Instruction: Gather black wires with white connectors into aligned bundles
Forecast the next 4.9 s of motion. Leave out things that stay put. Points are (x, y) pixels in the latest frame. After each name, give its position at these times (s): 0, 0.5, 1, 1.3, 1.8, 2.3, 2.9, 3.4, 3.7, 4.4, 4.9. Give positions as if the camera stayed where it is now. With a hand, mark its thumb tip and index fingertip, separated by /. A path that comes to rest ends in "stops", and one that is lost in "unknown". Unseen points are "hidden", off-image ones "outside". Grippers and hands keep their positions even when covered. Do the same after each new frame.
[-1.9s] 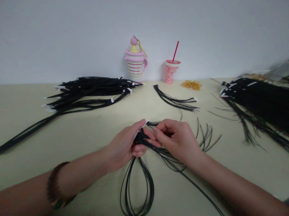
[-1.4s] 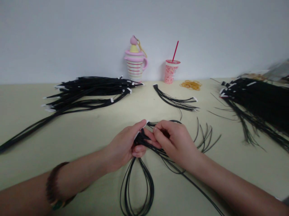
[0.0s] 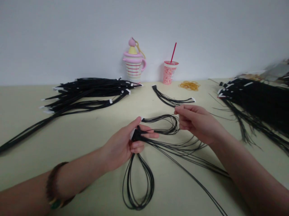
left hand: (143, 120)/(151, 130) (142, 118)/(151, 127) (143, 119)/(153, 127) (142, 119)/(154, 127) (141, 117)/(153, 128) (141, 118)/(154, 128) (146, 120)/(155, 136) (146, 120)/(157, 132) (140, 118)/(152, 125) (141, 118)/(150, 129) (144, 120)/(151, 134)
right hand: (178, 107)/(182, 114) (173, 125)/(170, 125) unknown

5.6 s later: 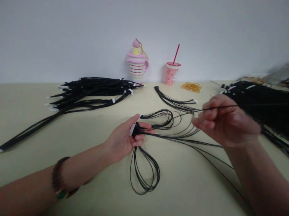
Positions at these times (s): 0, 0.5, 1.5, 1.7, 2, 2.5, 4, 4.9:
black wire harness with white connectors: (137, 130) (137, 131) (138, 131) (138, 131) (137, 131) (137, 131) (143, 145) (143, 137)
left hand: (142, 118)/(151, 126) (142, 116)/(150, 128) (142, 118)/(148, 132) (142, 118)/(148, 131) (142, 118)/(148, 130) (142, 118)/(147, 131) (150, 125)/(153, 148) (147, 120)/(154, 133)
right hand: (229, 110)/(206, 107) (227, 86)/(222, 87) (161, 133)/(162, 141) (160, 134)/(161, 141) (160, 134)/(161, 142) (161, 134)/(161, 141) (160, 142)/(161, 150) (181, 108)/(181, 109)

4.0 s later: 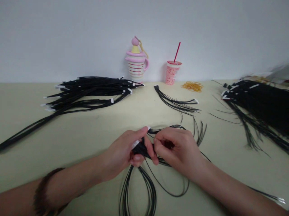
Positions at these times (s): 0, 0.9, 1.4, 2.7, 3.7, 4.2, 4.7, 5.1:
black wire harness with white connectors: (141, 149) (141, 141) (138, 137) stops
left hand: (149, 128)/(152, 153) (146, 122)/(153, 137) (143, 121)/(152, 132) stops
right hand: (159, 145)/(160, 154) (182, 110)/(181, 111) (177, 116)/(178, 112) (153, 142)/(148, 138) (154, 140)/(149, 139) (185, 137)/(168, 133) (236, 87)/(222, 85) (174, 117)/(170, 120)

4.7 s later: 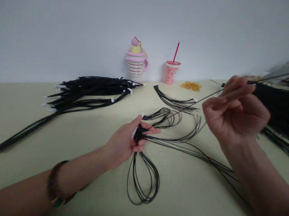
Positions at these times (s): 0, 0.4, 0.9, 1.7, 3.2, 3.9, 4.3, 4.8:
left hand: (143, 117)/(151, 127) (143, 117)/(151, 129) (142, 117)/(150, 128) (142, 118)/(150, 131) (143, 120)/(151, 135) stops
right hand: (232, 85)/(218, 83) (173, 115)/(170, 118) (178, 111)/(177, 116) (191, 102)/(187, 102) (160, 132)/(160, 139) (157, 132)/(157, 138) stops

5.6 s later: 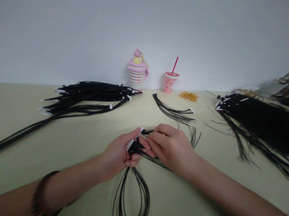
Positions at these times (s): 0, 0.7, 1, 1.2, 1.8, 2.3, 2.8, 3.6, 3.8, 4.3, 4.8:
left hand: (142, 129)/(147, 148) (141, 130)/(144, 149) (141, 130)/(146, 150) (141, 130)/(146, 150) (141, 131)/(146, 151) (145, 132)/(149, 156) (142, 130)/(150, 147) (139, 127)/(147, 140) (139, 127)/(149, 139) stops
right hand: (148, 141)/(152, 148) (151, 144)/(150, 154) (148, 143)/(147, 153) (150, 142)/(148, 152) (150, 142)/(148, 152) (149, 142)/(148, 152) (160, 133)/(156, 138) (168, 123)/(172, 128) (164, 133)/(166, 141) (152, 148)/(151, 156) (153, 147)/(147, 151)

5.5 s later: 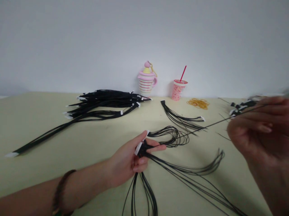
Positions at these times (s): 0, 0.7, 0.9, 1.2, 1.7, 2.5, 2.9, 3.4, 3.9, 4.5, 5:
black wire harness with white connectors: (143, 150) (143, 154) (143, 156) (144, 156) (144, 156) (144, 155) (144, 156) (145, 157) (144, 151) (146, 151) (147, 153)
left hand: (148, 133)/(155, 145) (150, 136)/(155, 156) (151, 137)/(155, 158) (151, 137)/(155, 158) (151, 138)/(155, 158) (151, 137)/(155, 159) (152, 137)/(155, 158) (153, 138)/(158, 160) (150, 134)/(156, 149) stops
right hand: (272, 97)/(254, 100) (164, 154)/(165, 169) (162, 155)/(165, 170) (162, 154)/(165, 171) (162, 155)/(165, 172) (162, 155)/(165, 171) (161, 156)/(164, 172) (161, 147)/(162, 156) (177, 129)/(179, 138) (156, 157)/(151, 158) (155, 156)/(150, 159)

